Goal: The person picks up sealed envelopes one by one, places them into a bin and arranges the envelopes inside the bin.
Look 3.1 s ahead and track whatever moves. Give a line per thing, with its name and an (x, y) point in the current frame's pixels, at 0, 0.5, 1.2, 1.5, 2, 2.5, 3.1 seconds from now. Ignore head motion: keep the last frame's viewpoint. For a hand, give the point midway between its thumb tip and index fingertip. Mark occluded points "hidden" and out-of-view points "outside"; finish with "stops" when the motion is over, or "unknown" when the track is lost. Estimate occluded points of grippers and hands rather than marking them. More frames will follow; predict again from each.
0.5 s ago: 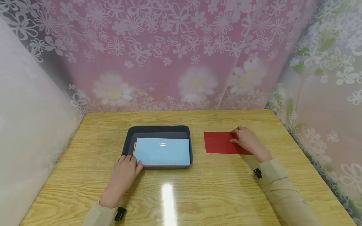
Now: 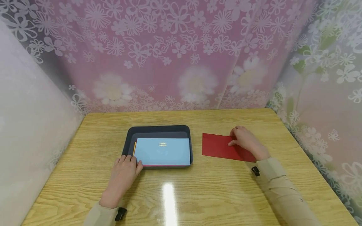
red envelope: (229, 147) (225, 153) (224, 145) (227, 140) (209, 134) (180, 137) (162, 148)
right hand: (233, 141) (231, 145) (227, 132) (227, 125) (210, 119) (183, 122) (171, 134)

